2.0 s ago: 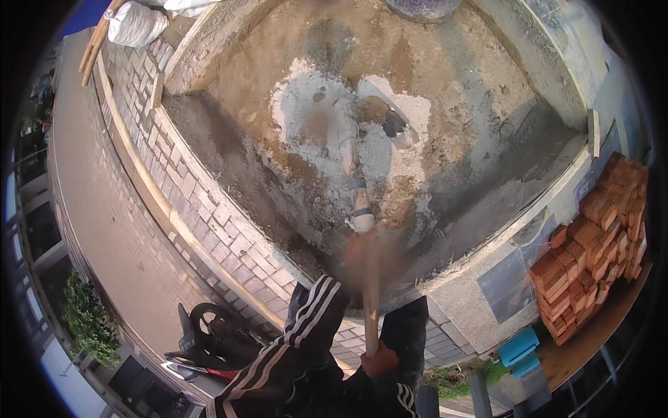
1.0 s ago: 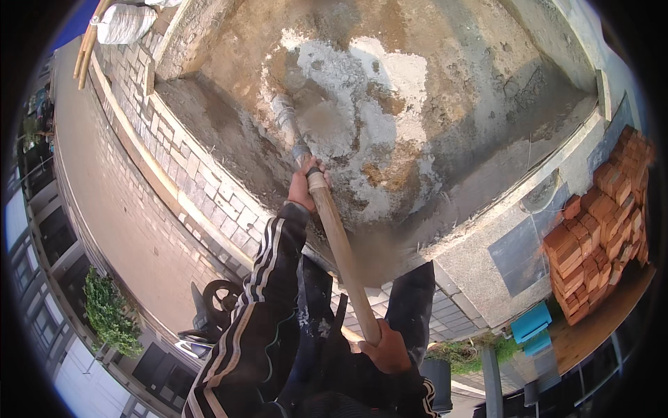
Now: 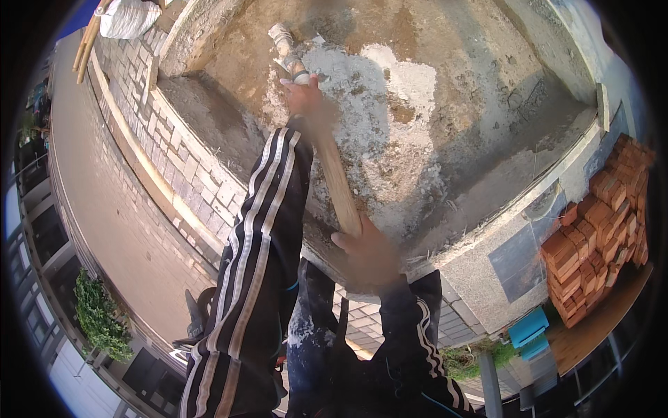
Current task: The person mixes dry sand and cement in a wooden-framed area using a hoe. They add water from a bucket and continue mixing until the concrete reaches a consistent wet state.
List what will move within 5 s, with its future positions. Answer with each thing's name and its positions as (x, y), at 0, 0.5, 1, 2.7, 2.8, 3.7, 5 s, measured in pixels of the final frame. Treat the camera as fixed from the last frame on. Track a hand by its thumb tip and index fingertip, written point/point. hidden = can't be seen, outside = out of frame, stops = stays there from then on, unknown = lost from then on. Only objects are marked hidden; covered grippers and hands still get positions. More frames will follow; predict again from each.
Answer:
wooden-handled hoe: (303, 82) (364, 227) (321, 30) (385, 55) (403, 68) (384, 286) (439, 114)
left hand: (318, 78)/(283, 90) (377, 229)/(375, 230) (336, 51)/(303, 49) (398, 63)/(365, 58) (408, 73)/(377, 70) (433, 297)/(429, 294) (418, 112)/(416, 112)
right hand: (337, 236)/(351, 225) (392, 400)/(404, 386) (332, 133)/(337, 126) (407, 226)/(406, 213) (412, 239)/(412, 226) (450, 359)/(454, 352) (435, 267)/(436, 254)

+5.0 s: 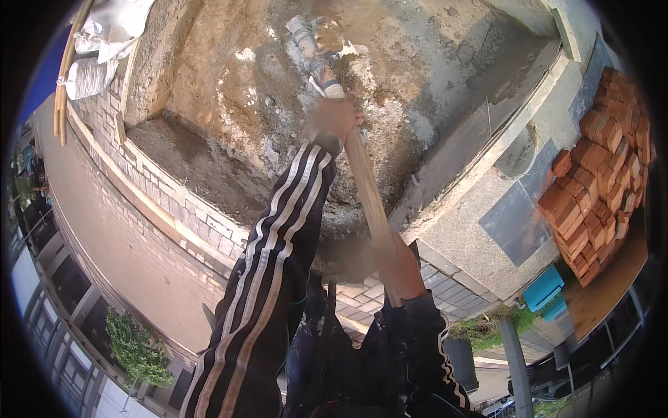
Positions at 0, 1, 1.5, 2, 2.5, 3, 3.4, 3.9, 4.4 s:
wooden-handled hoe: (336, 96) (358, 275) (198, 206) (308, 269) (393, 273) (204, 238) (338, 245) (437, 243) (215, 230)
left hand: (327, 98)/(328, 98) (378, 275)/(369, 269) (223, 207)/(229, 206) (334, 239)/(338, 243) (414, 279)/(412, 279) (231, 232)/(236, 232) (357, 225)/(359, 226) (457, 258)/(456, 256) (247, 237)/(252, 237)
right hand: (357, 254)/(361, 239) (460, 311)/(463, 302) (333, 327)/(336, 314) (363, 407)/(370, 391) (496, 306)/(498, 298) (368, 330)/(368, 311) (402, 372)/(409, 356) (536, 291)/(539, 287) (386, 321)/(385, 303)

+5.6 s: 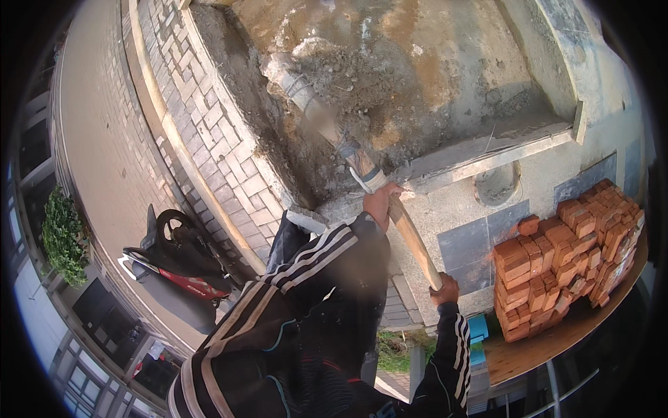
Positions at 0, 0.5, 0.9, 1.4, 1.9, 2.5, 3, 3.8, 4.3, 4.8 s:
wooden-handled hoe: (376, 182) (276, 87) (257, 29) (280, 98) (288, 175) (272, 83) (273, 95) (323, 177) (367, 239) (392, 63)
left hand: (397, 190)/(395, 191) (298, 95)/(298, 99) (269, 34)/(269, 36) (288, 110)/(288, 112) (312, 185)/(308, 187) (286, 93)/(283, 94) (282, 106)/(281, 109) (333, 155)/(337, 165) (366, 215)/(363, 213) (430, 54)/(431, 59)
right hand: (434, 289)/(439, 279) (314, 227)/(323, 212) (248, 119)/(256, 114) (249, 198)/(257, 197) (324, 326)/(337, 313) (299, 213)/(309, 198) (257, 211)/(268, 205) (284, 330)/(310, 320) (420, 315)/(424, 308) (333, 226)/(343, 220)

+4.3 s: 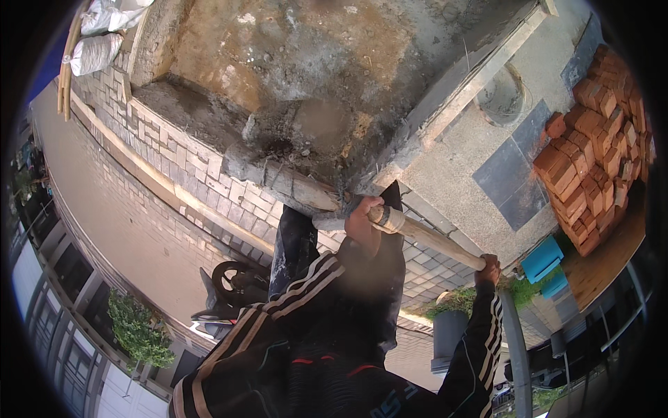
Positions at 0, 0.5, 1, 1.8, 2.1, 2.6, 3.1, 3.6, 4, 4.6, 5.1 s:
wooden-handled hoe: (388, 218) (302, 45) (296, 183) (280, 166) (264, 40) (295, 160) (307, 85) (352, 88) (318, 230) (405, 48) (351, 145)
left hand: (367, 200)/(365, 199) (331, 13)/(336, 16) (302, 147)/(306, 151) (275, 136)/(280, 139) (273, 23)/(273, 25) (298, 141)/(302, 142) (303, 55)/(305, 59) (358, 70)/(360, 72) (319, 200)/(319, 204) (409, 29)/(409, 32) (385, 119)/(386, 120)
right hand: (479, 268)/(480, 259) (344, 225)/(352, 214) (312, 309)/(319, 300) (317, 295)/(326, 284) (289, 163)/(299, 159) (304, 294)/(317, 286) (341, 230)/(350, 220) (324, 223)/(329, 224) (351, 341)/(359, 337) (363, 189)/(366, 178) (293, 279)/(293, 279)

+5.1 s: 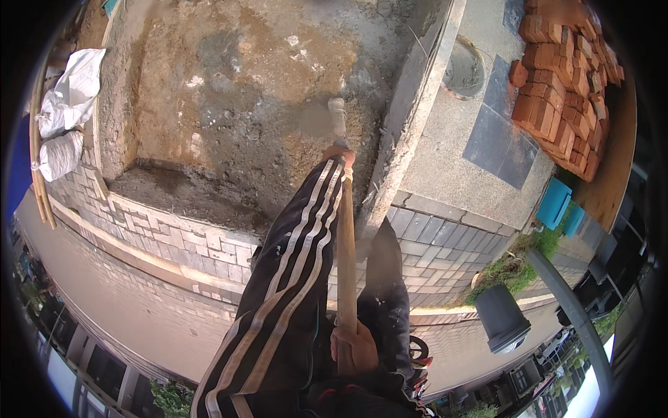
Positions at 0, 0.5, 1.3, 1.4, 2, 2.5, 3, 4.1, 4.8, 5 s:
wooden-handled hoe: (345, 172) (346, 247) (353, 311) (337, 325) (326, 192) (324, 202) (364, 180) (278, 182) (416, 166) (413, 143)
left hand: (366, 135)/(367, 135) (332, 224)/(330, 204) (315, 330)/(318, 322) (288, 344)/(294, 334) (301, 187)/(302, 193) (287, 195)/(294, 193) (350, 174)/(352, 176) (264, 172)/(274, 171) (383, 159)/(385, 157) (374, 145)/(378, 143)
right hand: (338, 328)/(337, 327) (441, 410)/(436, 389) (508, 283)/(507, 273) (512, 286)/(512, 276) (462, 242)/(453, 235) (486, 236)/(478, 224) (492, 245)/(489, 233) (445, 225)/(437, 212) (564, 155)/(559, 142) (520, 135)/(516, 124)

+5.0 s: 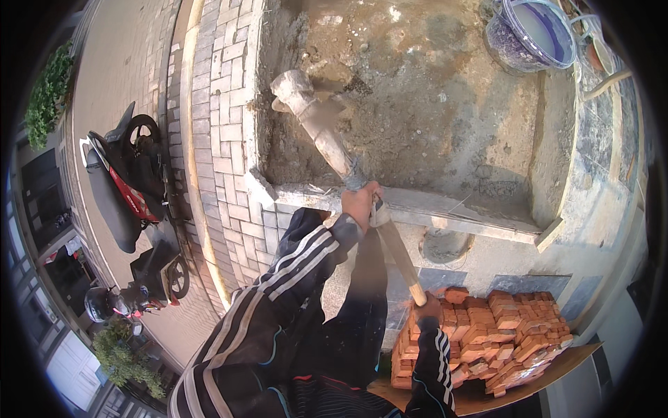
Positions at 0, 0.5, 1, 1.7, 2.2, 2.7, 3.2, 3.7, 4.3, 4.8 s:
wooden-handled hoe: (378, 214) (307, 152) (329, 185) (309, 120) (340, 173) (343, 159) (351, 163) (364, 175) (352, 162) (335, 190)
left hand: (372, 184)/(374, 187) (318, 125)/(312, 129) (334, 164)/(338, 168) (307, 99)/(308, 103) (347, 157)/(346, 160) (333, 126)/(334, 129) (345, 147)/(344, 152) (368, 170)/(369, 170) (353, 132)/(355, 135) (336, 176)/(331, 178)
right hand: (412, 303)/(419, 297) (294, 283)/(298, 279) (339, 350)/(351, 336) (346, 270)/(355, 256) (336, 332)/(349, 314) (398, 259)/(405, 252) (354, 291)/(362, 279) (354, 333)/(368, 317) (387, 277)/(394, 270) (318, 317)/(324, 312)

